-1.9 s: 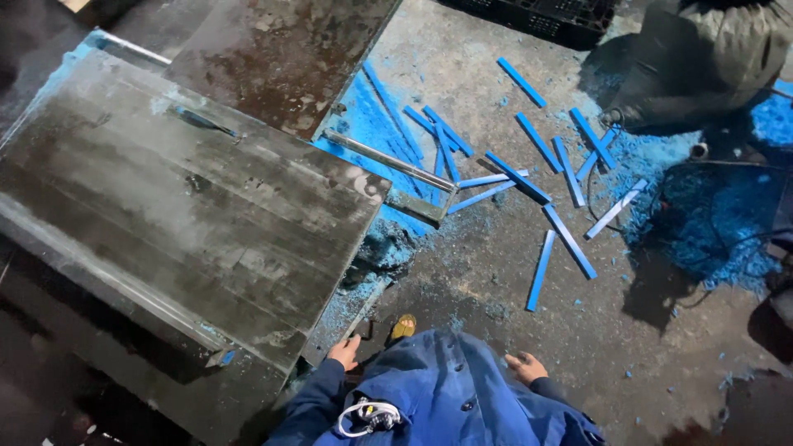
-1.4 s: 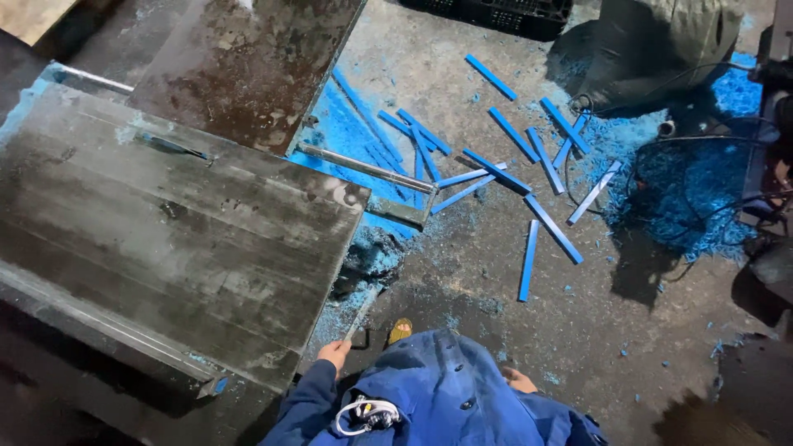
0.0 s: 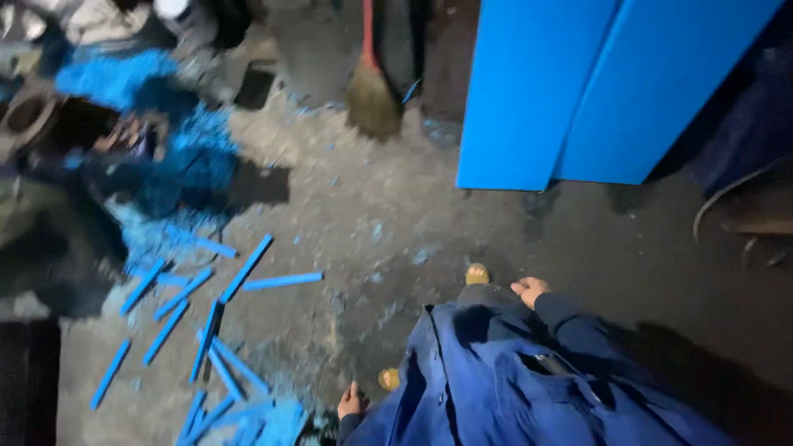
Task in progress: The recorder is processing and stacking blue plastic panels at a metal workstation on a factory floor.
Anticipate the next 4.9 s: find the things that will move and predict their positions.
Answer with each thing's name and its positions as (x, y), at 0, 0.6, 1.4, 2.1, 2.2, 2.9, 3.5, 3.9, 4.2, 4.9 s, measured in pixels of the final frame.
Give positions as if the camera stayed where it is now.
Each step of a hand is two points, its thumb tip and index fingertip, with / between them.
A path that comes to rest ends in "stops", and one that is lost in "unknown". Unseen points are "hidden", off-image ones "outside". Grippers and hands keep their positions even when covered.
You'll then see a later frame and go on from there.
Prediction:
blue plastic panel: (527, 87) (527, 87) outside outside outside (432, 149) (373, 236) (400, 270) (395, 280) (396, 238)
left hand: (359, 367)/(357, 373) (397, 48)/(402, 60) outside outside outside (322, 154)/(321, 151) (237, 238)/(243, 237) (250, 292)/(245, 301) (279, 272)/(271, 289) (296, 286)/(303, 313)
right hand: (512, 277)/(522, 273) (602, 153)/(602, 161) (574, 163)/(574, 171) outside outside (574, 113)/(531, 136) (430, 185)/(431, 189) (478, 189)/(481, 195) (467, 192)/(474, 203) (456, 146)/(455, 154)

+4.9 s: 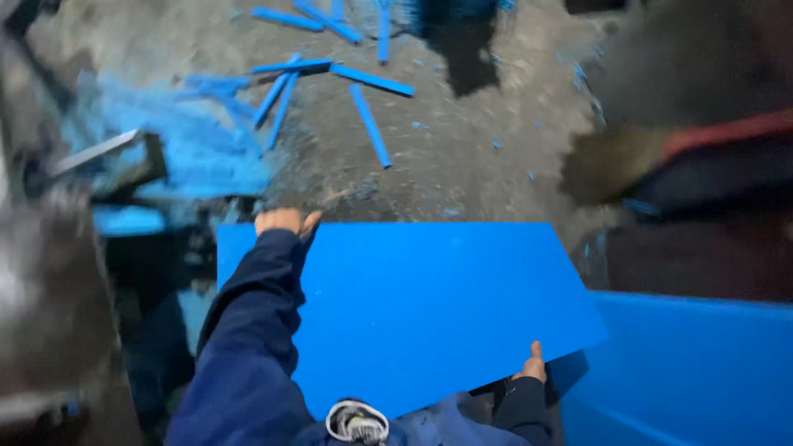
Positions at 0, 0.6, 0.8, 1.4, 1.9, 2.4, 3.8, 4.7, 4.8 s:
blue plastic panel: (403, 310) (228, 262) (176, 250) (25, 229) outside outside outside stops
left hand: (317, 213)/(290, 226) (59, 250)/(64, 292) outside/(3, 322) (22, 369)/(65, 387) (78, 351)/(116, 362) (29, 261)/(66, 273) (57, 297)/(64, 314) (60, 310)/(70, 327) (48, 319)/(53, 339)
right hand: (533, 336)/(524, 330) (426, 201)/(412, 196) (354, 153)/(346, 152) (145, 89)/(146, 99) (84, 90)/(100, 102) (97, 106)/(114, 116) (107, 114)/(111, 102) (134, 132)/(129, 114) (134, 135)/(132, 114)

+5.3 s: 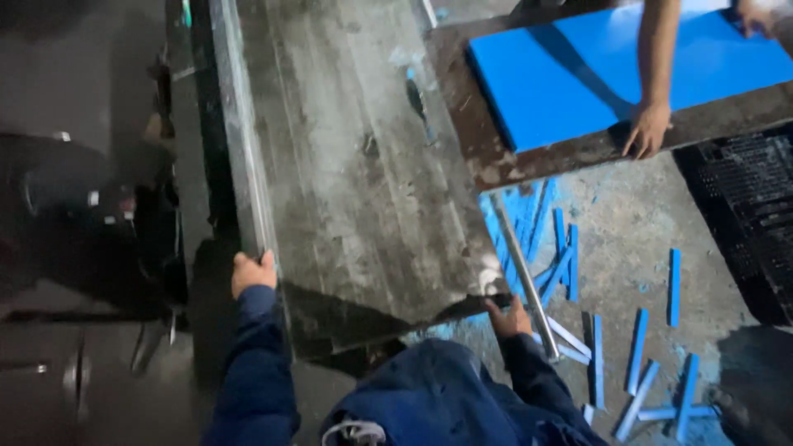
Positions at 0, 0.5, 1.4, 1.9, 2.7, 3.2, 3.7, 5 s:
left hand: (267, 247)/(236, 251) (269, 247)/(241, 252) (280, 247)/(254, 253) stops
right hand: (485, 298)/(516, 288) (492, 293)/(533, 287) (486, 288)/(533, 283) (484, 285)/(527, 280) stops

